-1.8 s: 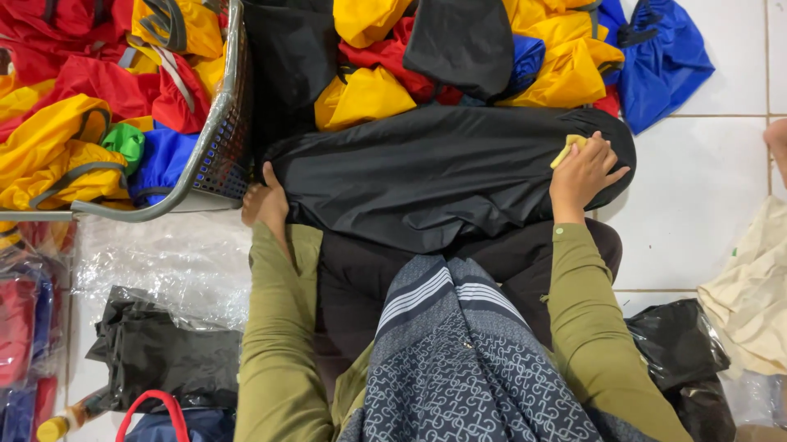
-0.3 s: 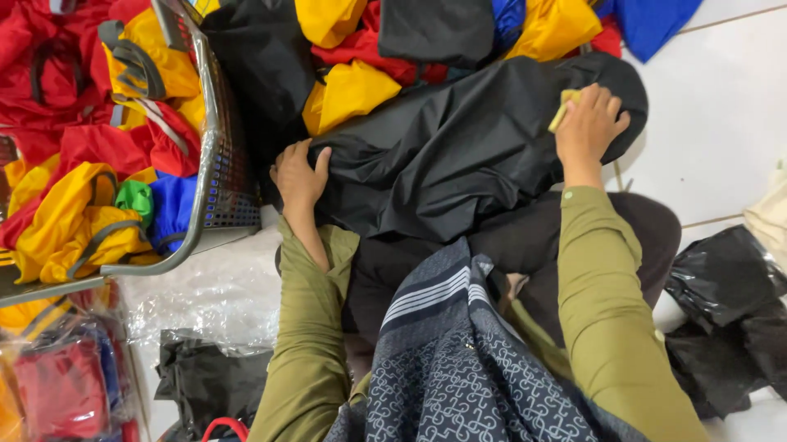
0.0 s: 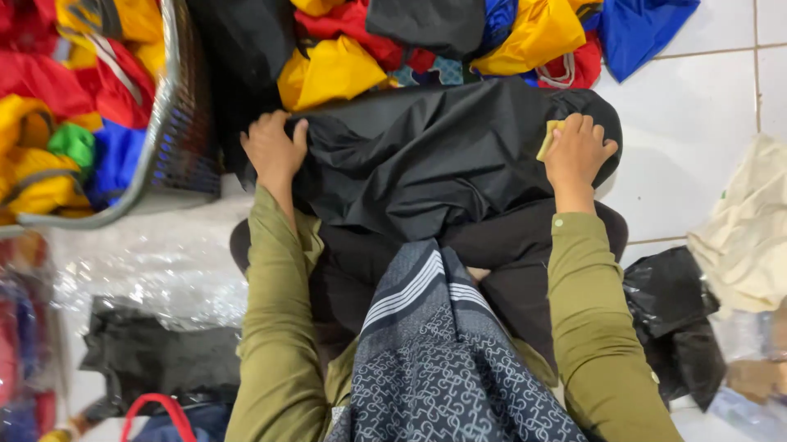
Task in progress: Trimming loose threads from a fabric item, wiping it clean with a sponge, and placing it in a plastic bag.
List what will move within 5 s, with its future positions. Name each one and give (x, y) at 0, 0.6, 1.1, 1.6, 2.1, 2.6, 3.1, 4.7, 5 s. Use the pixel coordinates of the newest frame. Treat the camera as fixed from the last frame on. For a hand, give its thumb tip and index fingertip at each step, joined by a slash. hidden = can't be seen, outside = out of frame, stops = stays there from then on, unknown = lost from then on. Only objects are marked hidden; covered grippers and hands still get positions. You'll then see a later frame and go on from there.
black elastic-edged fabric cover: (437, 157) (446, 156) (460, 150) (435, 165) (443, 160) (446, 156) (458, 193) (437, 203) (426, 190)
yellow sponge: (550, 138) (560, 126) (562, 112) (563, 136) (594, 140) (677, 133) (672, 214) (763, 194) (637, 101)
bunched dark grey fabric cover: (425, 25) (425, 25) (438, 80) (416, 61) stops
black oval padded board: (437, 141) (424, 123) stops
left hand: (308, 126)/(289, 124) outside (430, 59)/(449, 38) (289, 145)/(249, 126) (289, 157)/(290, 157) (276, 137)/(266, 117) (277, 258)/(304, 244) (195, 183)/(166, 148) (231, 118)/(222, 81)
right hand: (556, 134)/(568, 131) (571, 119)/(579, 122) (568, 110)/(579, 112) (566, 126)/(579, 124) (603, 136)/(612, 136) (704, 127)/(703, 132) (695, 206)/(704, 194) (754, 178)/(748, 142) (615, 98)/(634, 75)

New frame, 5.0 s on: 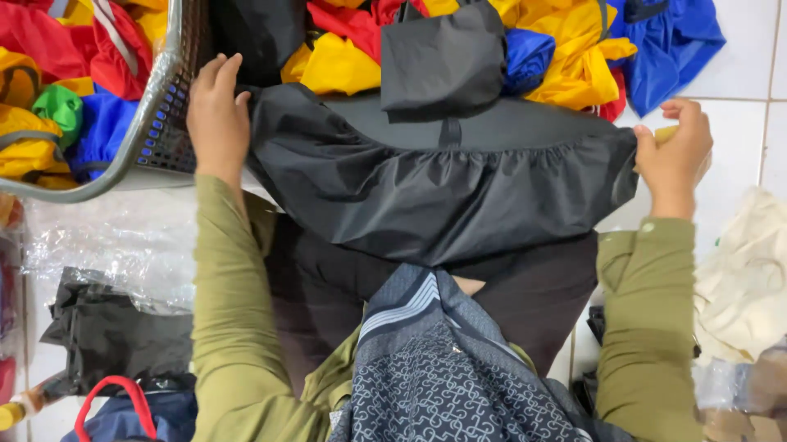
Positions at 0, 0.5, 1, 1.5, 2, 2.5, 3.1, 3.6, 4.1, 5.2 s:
black elastic-edged fabric cover: (437, 199) (437, 191) (445, 181) (440, 163) (436, 172) (438, 171) (427, 165) (425, 164) (430, 166) (444, 173)
yellow sponge: (664, 136) (640, 154) (623, 158) (468, 190) (455, 204) (464, 186) (417, 187) (404, 139) (626, 147) (555, 144)
bunched dark grey fabric cover: (441, 61) (441, 61) (441, 61) (441, 61) (441, 61) (441, 61) (441, 61) (441, 61) (441, 61) (397, 38)
left hand: (241, 97)/(236, 57) (276, 115)/(266, 102) (322, 101)/(311, 83) (457, 202)/(456, 148) (453, 203)/(453, 150) (446, 172)/(442, 146) (334, 114)/(287, 72) (316, 109)/(240, 76) (309, 104)/(256, 82) (337, 45)/(339, 41)
right hand: (642, 129)/(665, 110) (621, 137)/(633, 134) (632, 103)/(645, 105) (476, 190)/(461, 178) (464, 193)/(450, 186) (468, 191)/(476, 175) (419, 191)/(426, 185) (399, 142)/(404, 148) (626, 149)/(633, 158) (568, 157)/(571, 120)

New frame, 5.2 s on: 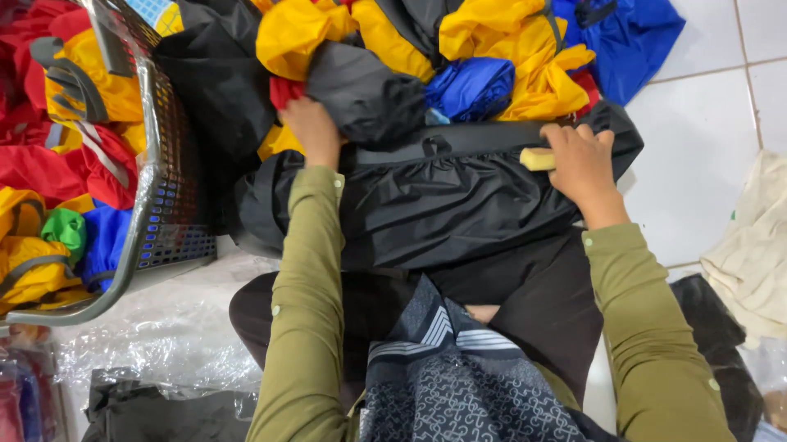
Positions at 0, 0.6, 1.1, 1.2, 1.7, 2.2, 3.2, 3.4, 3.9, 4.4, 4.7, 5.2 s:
black elastic-edged fabric cover: (437, 206) (438, 190) (434, 179) (418, 178) (422, 170) (405, 164) (422, 173) (420, 179) (422, 184) stops
yellow sponge: (537, 158) (558, 126) (567, 230) (549, 245) (586, 176) (523, 178) (596, 217) (617, 214) (508, 168) (490, 183) (602, 156) (611, 142)
left hand: (312, 110)/(314, 107) (305, 147)/(294, 134) (253, 224)/(259, 226) (285, 267)/(269, 241) (294, 214)/(258, 207) (255, 216)/(248, 221) (474, 222)/(487, 200) (458, 222)/(469, 207) (469, 238)/(468, 222) stops
right hand: (554, 168)/(547, 134) (572, 130)/(576, 113) (565, 219)/(580, 203) (552, 244)/(547, 220) (580, 177)/(589, 166) (532, 179)/(535, 167) (606, 212)/(611, 211) (603, 228)/(628, 212) (512, 180)/(534, 183) (494, 190)/(508, 186) (607, 159)/(613, 169) (612, 139)/(623, 143)

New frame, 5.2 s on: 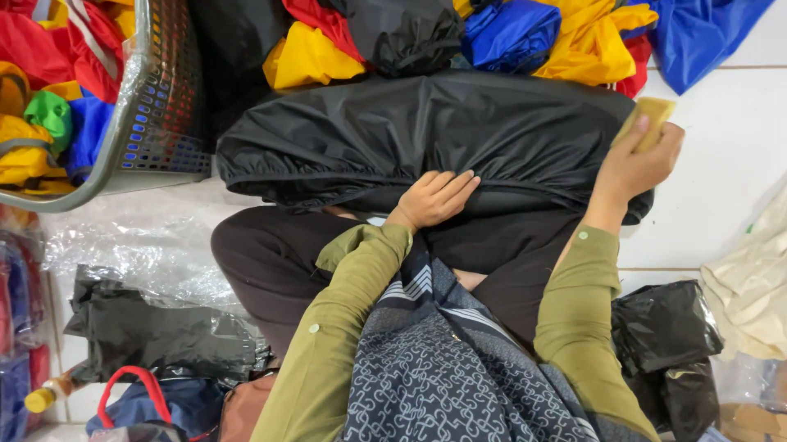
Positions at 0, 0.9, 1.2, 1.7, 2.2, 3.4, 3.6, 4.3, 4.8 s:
black elastic-edged fabric cover: (430, 135) (437, 135) (417, 137) (439, 139) (434, 132) (429, 142) (435, 145) (408, 146) (396, 138)
yellow sponge: (647, 123) (382, 166) (464, 71) (361, 98) (285, 148) (626, 165) (626, 201) (508, 169) (444, 174)
left hand: (467, 201)/(479, 181) (425, 225)/(425, 190) (423, 207)/(412, 175) (401, 184)/(337, 151) (393, 178)/(342, 146) (395, 179)/(333, 158) (442, 200)/(414, 163) (531, 202)/(518, 166) (516, 191)/(507, 182)
right hand: (649, 118)/(659, 126) (388, 168)/(395, 164) (467, 76)/(475, 78) (362, 111)/(376, 114) (285, 157)/(303, 142) (628, 163)/(646, 178) (643, 201)/(644, 202) (502, 179)/(516, 184) (443, 176)/(445, 171)

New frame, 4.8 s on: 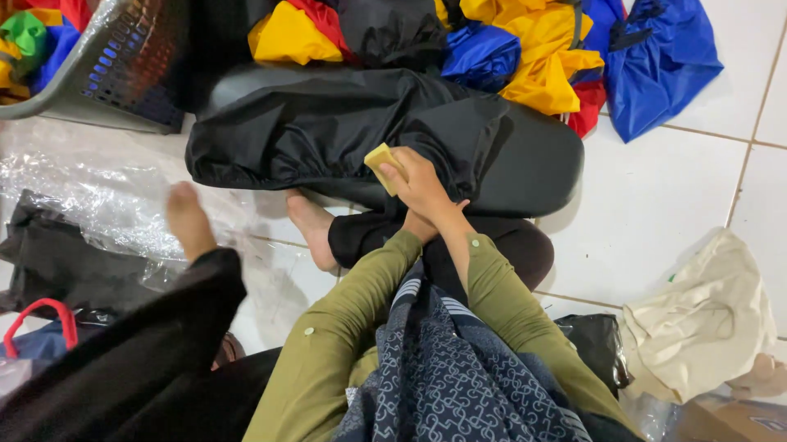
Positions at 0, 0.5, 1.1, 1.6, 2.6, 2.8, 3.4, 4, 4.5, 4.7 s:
black elastic-edged fabric cover: (357, 129) (357, 132) (340, 134) (338, 140) (349, 173) (348, 177) (352, 163) (360, 160) (347, 158) (336, 159)
yellow sponge: (384, 165) (449, 166) (425, 166) (425, 163) (418, 194) (419, 191) (408, 184) (498, 134) (429, 158) (430, 159)
black oval padded board: (400, 147) (400, 147) (400, 147) (400, 147) (390, 169) stops
left hand: (460, 202)/(455, 192) (459, 210)/(448, 215) (466, 214)/(455, 210) (453, 219)/(443, 224) (364, 102)/(358, 98) (364, 125)/(359, 99) (411, 235)/(413, 202) (408, 236)/(414, 191) (222, 223)/(168, 194) (200, 187)/(195, 193)
right hand: (380, 166)/(387, 163) (443, 178)/(460, 182) (426, 162)/(433, 168) (427, 159)/(428, 159) (415, 194)/(430, 197) (418, 190)/(430, 187) (407, 187)/(425, 182) (495, 133)/(511, 145) (428, 154)/(444, 166) (429, 152)/(444, 167)

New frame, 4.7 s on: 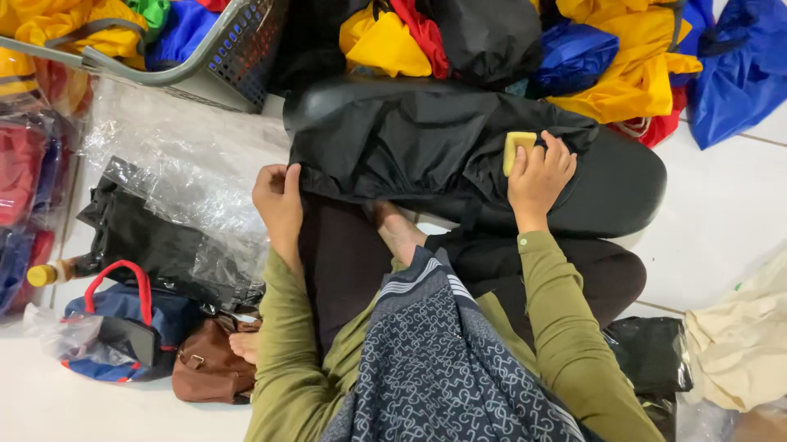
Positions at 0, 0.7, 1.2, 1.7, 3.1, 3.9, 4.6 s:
black elastic-edged fabric cover: (430, 145) (462, 141) (468, 139) (472, 141) (404, 143) (428, 139) (394, 139)
yellow sponge: (519, 151) (517, 148) (403, 66) (563, 166) (439, 150) (481, 175) (415, 149)
left hand: (299, 164)/(293, 169) (480, 188)/(488, 161) (473, 185)/(480, 162) (484, 185)/(485, 155) (446, 191)/(432, 171) (472, 226)/(449, 169) (394, 173)/(381, 173)
right hand: (520, 143)/(531, 159) (516, 142)/(526, 152) (396, 75)/(411, 77) (568, 164)/(571, 182) (451, 145)/(464, 141) (499, 160)/(497, 167) (418, 147)/(433, 155)

